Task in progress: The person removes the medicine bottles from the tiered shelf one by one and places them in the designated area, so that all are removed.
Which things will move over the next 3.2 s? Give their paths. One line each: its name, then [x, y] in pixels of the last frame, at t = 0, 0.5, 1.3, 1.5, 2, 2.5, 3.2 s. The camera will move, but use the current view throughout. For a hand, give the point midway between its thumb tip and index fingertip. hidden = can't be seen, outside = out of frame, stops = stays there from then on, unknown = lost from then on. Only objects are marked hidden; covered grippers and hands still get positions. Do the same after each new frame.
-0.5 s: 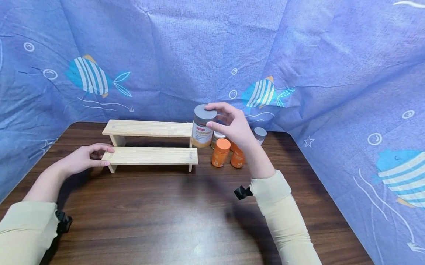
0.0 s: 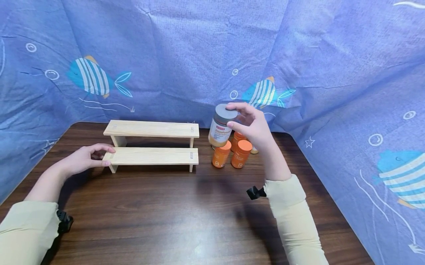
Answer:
gray-lidded medicine bottle with white and yellow label: [222, 126] [240, 131] [268, 136] [271, 139] [270, 146] [262, 152] [260, 155]
right hand: [228, 115] [248, 120] [277, 129] [280, 132] [279, 140] [271, 145] [266, 149]

